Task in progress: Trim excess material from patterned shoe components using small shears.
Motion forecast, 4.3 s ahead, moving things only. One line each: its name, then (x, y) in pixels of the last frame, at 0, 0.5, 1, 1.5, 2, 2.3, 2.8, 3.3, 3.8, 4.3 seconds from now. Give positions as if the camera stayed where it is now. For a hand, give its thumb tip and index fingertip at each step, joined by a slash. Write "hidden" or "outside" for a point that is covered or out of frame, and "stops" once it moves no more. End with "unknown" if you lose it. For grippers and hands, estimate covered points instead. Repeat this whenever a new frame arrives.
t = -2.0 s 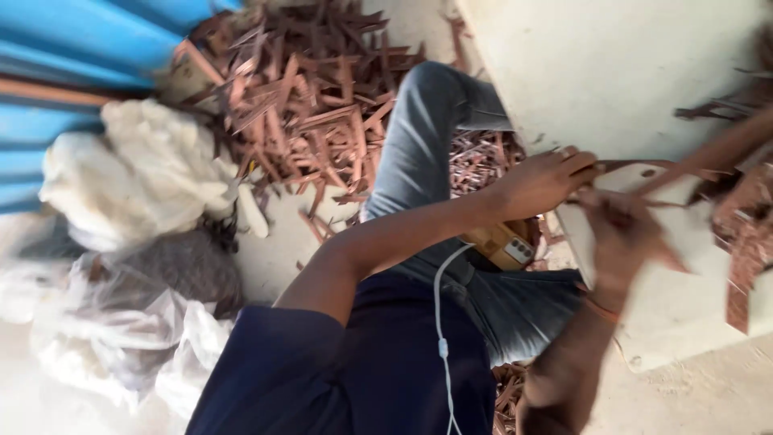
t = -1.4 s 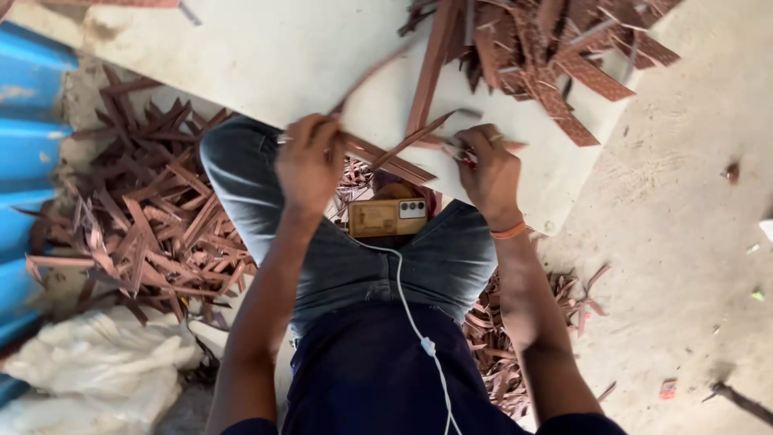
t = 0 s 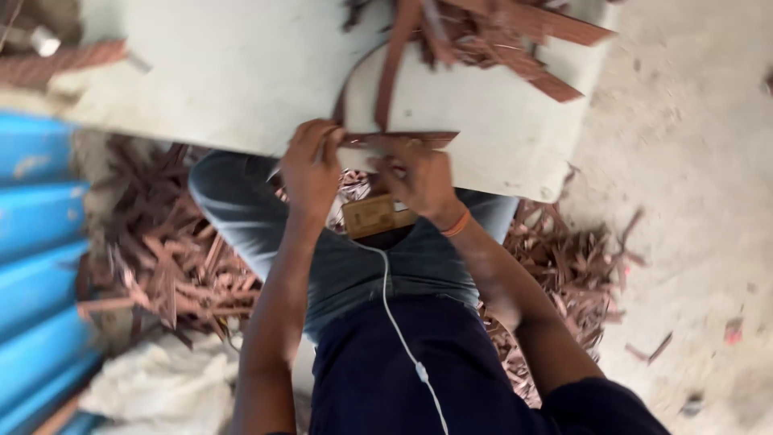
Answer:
red-handled thread snips: (393, 167) (355, 142) (356, 146) (349, 145) (348, 144) (346, 142) (344, 143) (372, 147) (347, 140) (356, 145)
brown patterned V-shaped sandal strap: (350, 137) (339, 131) (339, 137) (337, 133) (330, 131) (332, 130) (332, 132) (334, 137) stops
left hand: (334, 131)/(331, 125) (333, 138)/(332, 131) (334, 141)/(332, 134) (336, 147)/(333, 137) (318, 136)/(324, 128) (318, 134)/(324, 125) (318, 136)/(327, 127) (323, 134)/(327, 128) (330, 147)/(327, 142) (315, 148)/(317, 142)
right hand: (373, 166)/(371, 139) (360, 145)/(355, 134) (361, 147)/(357, 138) (348, 144)/(349, 135) (352, 147)/(348, 135) (349, 146)/(347, 136) (348, 146)/(346, 138) (355, 146)/(357, 134) (344, 141)/(345, 130) (353, 145)/(351, 134)

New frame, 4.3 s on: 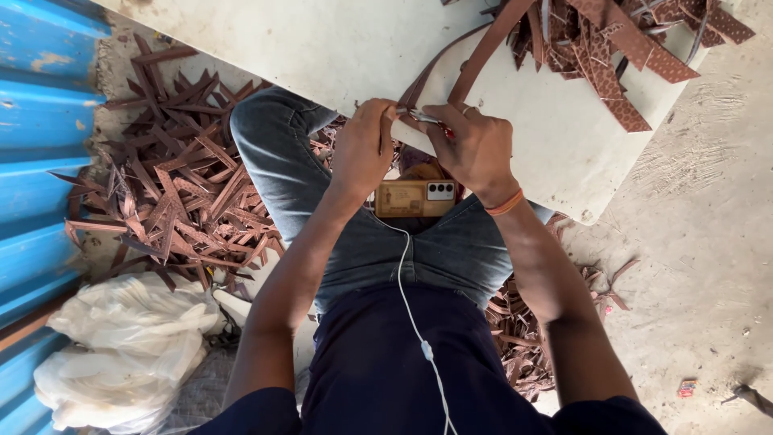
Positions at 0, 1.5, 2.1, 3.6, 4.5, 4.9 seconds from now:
red-handled thread snips: (432, 122) (428, 122) (426, 124) (421, 143) (456, 143) (548, 142)
brown patterned V-shaped sandal strap: (406, 109) (403, 107) (404, 107) (403, 123) (74, 211) hidden
brown patterned V-shaped sandal strap: (489, 41) (489, 41) (489, 41) (489, 41) (489, 41) (527, 1)
left hand: (388, 114)/(391, 108) (380, 107)/(388, 108) (377, 101)/(378, 106) (350, 122)/(369, 127) (338, 153)/(351, 162) (509, 24)/(489, 0)
right hand: (428, 122)/(430, 110) (416, 120)/(432, 114) (415, 124)/(429, 117) (405, 153)/(424, 130) (442, 154)/(423, 153) (544, 134)/(515, 125)

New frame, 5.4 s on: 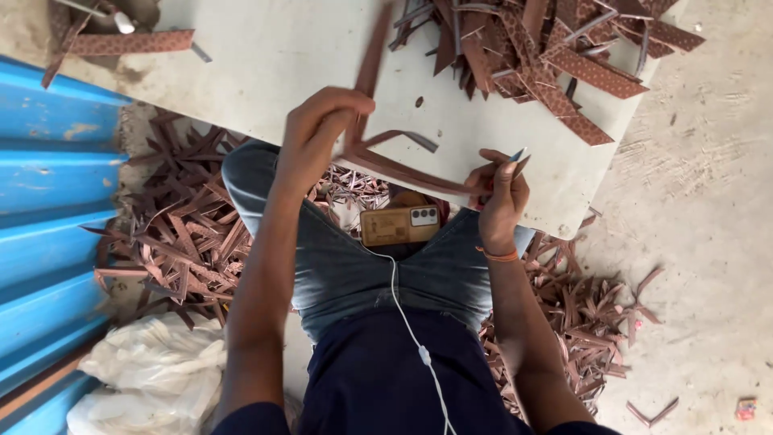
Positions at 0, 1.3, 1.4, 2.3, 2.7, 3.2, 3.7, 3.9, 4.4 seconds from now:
red-handled thread snips: (512, 169) (463, 185) (464, 187) (451, 202) (439, 214) (476, 202) (411, 280) (406, 273) (441, 286)
left hand: (348, 115)/(369, 111) (467, 242)/(459, 199) (464, 236)/(457, 202) (443, 224)/(429, 209) (434, 229)/(441, 222) (409, 220)/(420, 214) (404, 227)/(448, 273) (380, 218)/(429, 266) (367, 188)/(399, 211)
right hand: (511, 164)/(482, 154) (541, 178)/(475, 142) (538, 179)/(473, 142) (472, 185)/(441, 173) (438, 221)/(407, 192) (454, 194)/(441, 194) (397, 287)/(389, 275) (389, 284)/(383, 264) (404, 269)/(385, 270)

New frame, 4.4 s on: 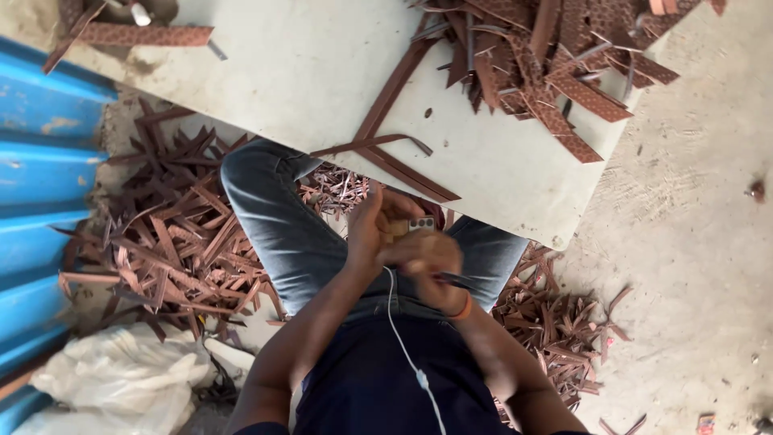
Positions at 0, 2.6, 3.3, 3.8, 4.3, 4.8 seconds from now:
red-handled thread snips: (444, 278) hidden hidden hidden (511, 239) (422, 161)
left hand: (370, 186)/(401, 209) (261, 263)/(253, 276) (267, 240)/(256, 244) (262, 242)/(250, 244) (305, 200)/(302, 187) (376, 169)/(370, 153)
right hand: (410, 260)/(389, 264) (322, 336)/(337, 337) (500, 337)/(507, 334) (610, 374)/(610, 364) (500, 239)/(506, 234) (414, 164)/(414, 161)

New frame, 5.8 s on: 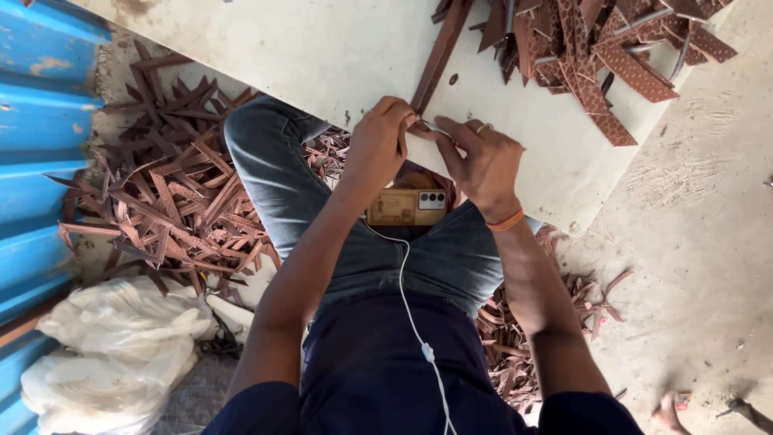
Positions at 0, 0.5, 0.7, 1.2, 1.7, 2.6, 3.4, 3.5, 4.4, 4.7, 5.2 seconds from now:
red-handled thread snips: (440, 132) (431, 128) (430, 129) (432, 129) (468, 137) (436, 136) (429, 134) (434, 135) (443, 140) (447, 140) (445, 132)
left hand: (409, 119)/(410, 120) (412, 138)/(415, 122) (404, 129)/(410, 122) (407, 126)/(411, 123) (403, 126)/(407, 122) (403, 129)/(407, 123) (399, 127)/(401, 124) (397, 125)/(401, 123) (402, 128)/(407, 126) (422, 135)/(417, 124) (418, 136)/(411, 120)
right hand: (441, 133)/(443, 121) (434, 130)/(436, 120) (432, 132)/(436, 124) (433, 132)/(438, 122) (439, 136)/(458, 114) (439, 138)/(442, 126) (434, 136)/(434, 133) (437, 137)/(438, 133) (437, 141)/(438, 131) (432, 142)/(444, 126) (430, 136)/(439, 118)

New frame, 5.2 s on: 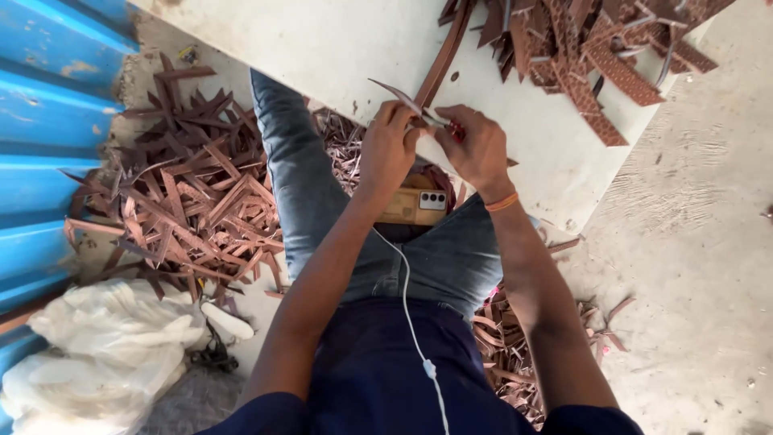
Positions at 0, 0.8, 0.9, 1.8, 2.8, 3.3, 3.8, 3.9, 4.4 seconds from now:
red-handled thread snips: (447, 126) (431, 125) (425, 125) (430, 124) hidden hidden hidden (446, 109) (451, 119)
brown patterned V-shaped sandal strap: (420, 109) (421, 116) (420, 117) (422, 119) (415, 67) (410, 68) (404, 69) (418, 73) (433, 106)
left hand: (420, 130)/(414, 114) (411, 127)/(409, 121) (410, 120)/(407, 119) (405, 125)/(406, 121) (408, 91)/(404, 89) unknown
right hand: (432, 129)/(441, 112) (429, 129)/(433, 120) (429, 128)/(431, 123) (435, 125)/(441, 133) (437, 124)/(451, 86) (407, 116)/(421, 103) (431, 123)/(436, 94) (440, 125)/(451, 96) (446, 122)/(454, 109)

